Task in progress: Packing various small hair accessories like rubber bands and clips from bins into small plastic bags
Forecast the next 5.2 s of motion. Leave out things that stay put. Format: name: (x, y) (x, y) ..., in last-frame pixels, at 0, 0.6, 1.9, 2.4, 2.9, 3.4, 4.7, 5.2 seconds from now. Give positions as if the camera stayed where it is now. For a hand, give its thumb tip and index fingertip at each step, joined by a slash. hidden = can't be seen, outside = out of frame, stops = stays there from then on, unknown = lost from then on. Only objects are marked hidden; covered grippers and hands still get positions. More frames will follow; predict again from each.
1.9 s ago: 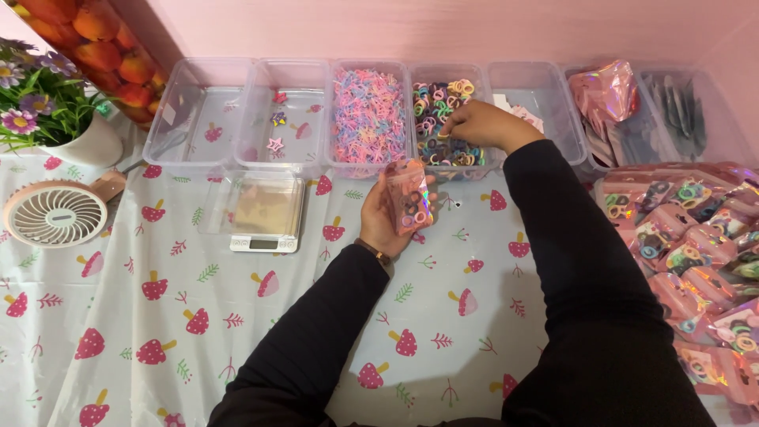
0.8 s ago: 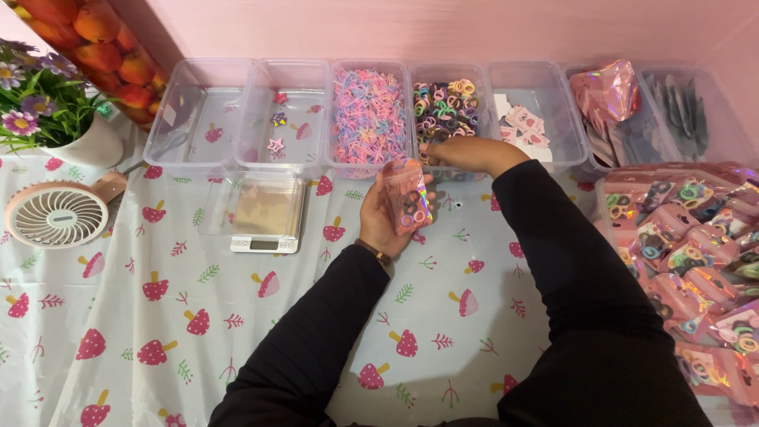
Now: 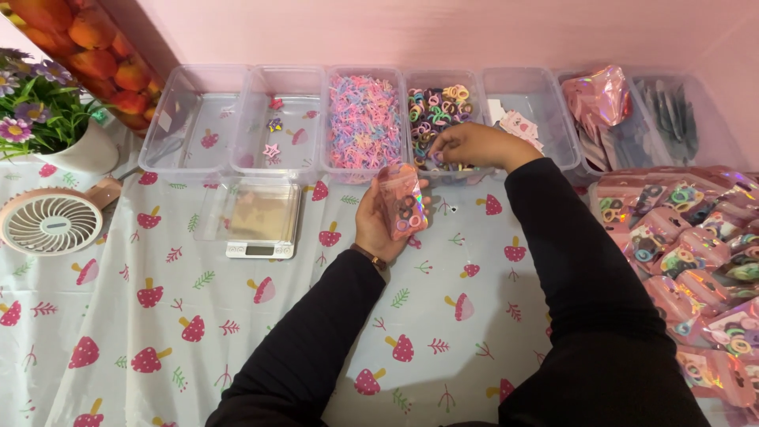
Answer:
pink holographic zip pouch: (402, 202) (402, 202) (409, 206) (411, 204) (412, 206) (416, 208) stops
small bunch of green, purple and dark hair ties: (438, 155) (449, 133) (495, 133) (487, 139) (464, 150) (448, 162) (449, 148) (432, 159)
left hand: (373, 178)/(411, 169) (373, 179)/(411, 170) (377, 178)/(423, 172) (379, 179)/(426, 172) (388, 182)/(427, 176) (389, 184)/(430, 181) (395, 183)/(432, 181) (405, 187)/(434, 187)
right hand: (439, 156)/(431, 149) (447, 131)/(435, 128) (497, 138)/(498, 113) (487, 113)/(476, 114) (458, 137)/(446, 128) (437, 149)/(428, 146) (454, 158)/(447, 131) (443, 142)/(422, 130)

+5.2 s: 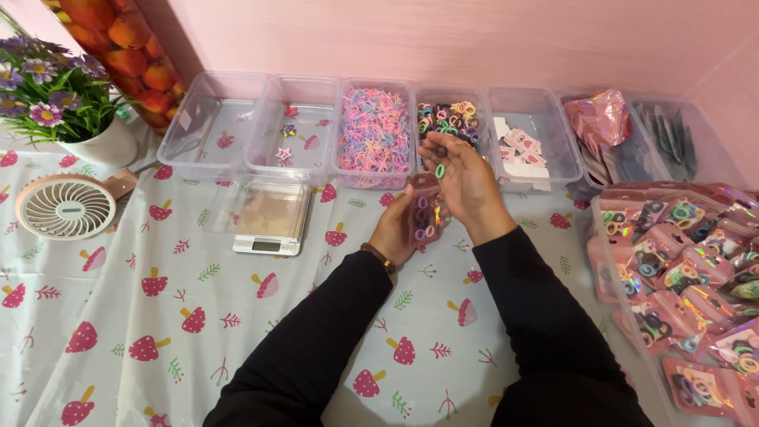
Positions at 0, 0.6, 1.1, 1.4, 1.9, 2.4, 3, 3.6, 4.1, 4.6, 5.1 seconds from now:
small bunch of green, purple and dark hair ties: (440, 163) (434, 170) (421, 184) (420, 184) (419, 193) (422, 199) (423, 209) (418, 207) stops
left hand: (412, 187)/(440, 191) (417, 187)/(428, 187) (411, 185)/(426, 171) (407, 185)/(425, 173) (398, 183)/(428, 176) (398, 183)/(432, 178) (408, 187)/(437, 185) (396, 181)/(429, 178) stops
right hand: (451, 146)/(431, 134) (461, 141)/(437, 125) (461, 135)/(429, 133) (447, 141)/(421, 153) (436, 150)/(415, 169) (439, 148)/(420, 178) (458, 137)/(434, 167) (449, 150)/(462, 180) (450, 164)/(468, 180) (474, 167)/(460, 157) (469, 151)/(460, 131)

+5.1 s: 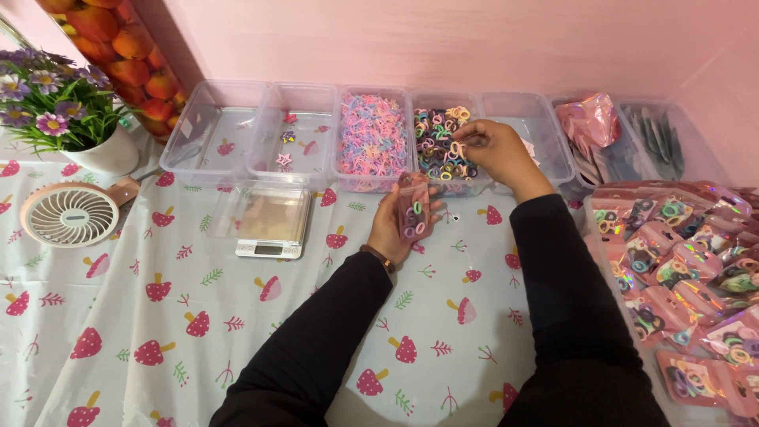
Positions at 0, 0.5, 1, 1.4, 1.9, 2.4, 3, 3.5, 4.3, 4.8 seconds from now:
pink holographic zip pouch: (413, 208) (413, 208) (418, 211) (419, 215) (423, 220) (421, 213) (422, 219) (422, 213) stops
peach hair tie: (457, 146) (462, 157) (435, 176) (427, 192) (426, 217) (419, 215) (419, 219) (418, 216) stops
left hand: (394, 186)/(425, 179) (393, 186)/(425, 181) (401, 191)/(432, 187) (413, 197)/(431, 193) (423, 204)/(438, 200) (415, 196)/(435, 191) (424, 202)/(444, 192) (414, 191)/(442, 194) (404, 185)/(439, 195) (406, 186)/(439, 194)
right hand: (466, 154)/(457, 134) (464, 155)/(458, 149) (435, 178)/(435, 167) (432, 192)/(429, 185) (440, 210)/(434, 212) (440, 202)/(431, 203) (441, 216)/(433, 213) (486, 153)/(473, 147) (507, 146)/(509, 164) (511, 140)/(508, 167)

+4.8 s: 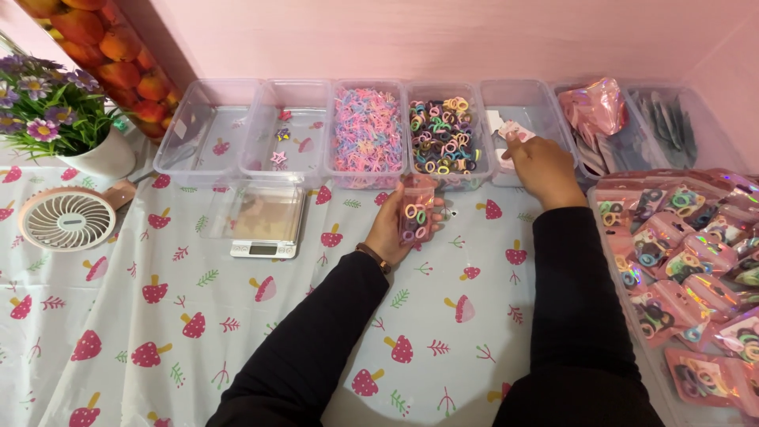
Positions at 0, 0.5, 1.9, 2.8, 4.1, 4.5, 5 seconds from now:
small pink and white label card: hidden (507, 158) (506, 158) (529, 127) (420, 195) (419, 201) (418, 208)
right hand: (509, 132)/(507, 160) (516, 135)/(505, 159) (514, 162)/(512, 158) (539, 136)/(539, 118) (429, 190)/(418, 184) (428, 199)/(410, 182) (430, 203)/(411, 179)

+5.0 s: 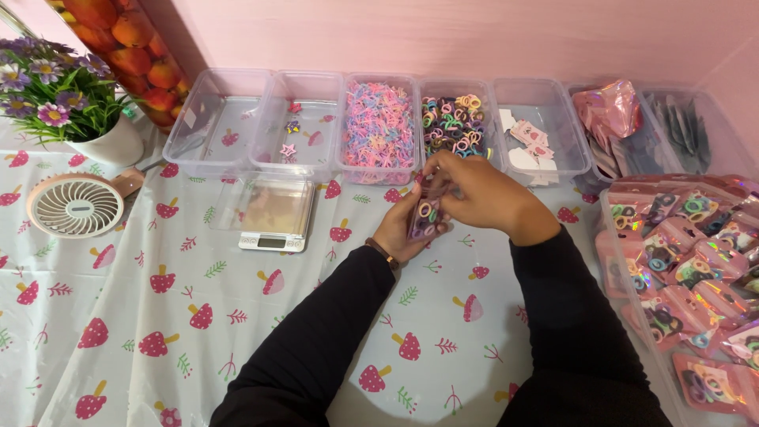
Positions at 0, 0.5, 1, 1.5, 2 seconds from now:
pink holographic zip pouch: (428, 208) (431, 206) (438, 201) (437, 202) (435, 190)
peach hair tie: (425, 209) (423, 208) (426, 201) (428, 195) (430, 188)
left hand: (419, 182)/(449, 189) (412, 183)/(447, 189) (427, 184)/(427, 183) (427, 186)/(426, 185) (449, 205)/(435, 189)
right hand: (444, 199)/(425, 175) (447, 191)/(435, 160) (441, 188)/(433, 159) (442, 189)/(433, 159) (451, 184)/(442, 179)

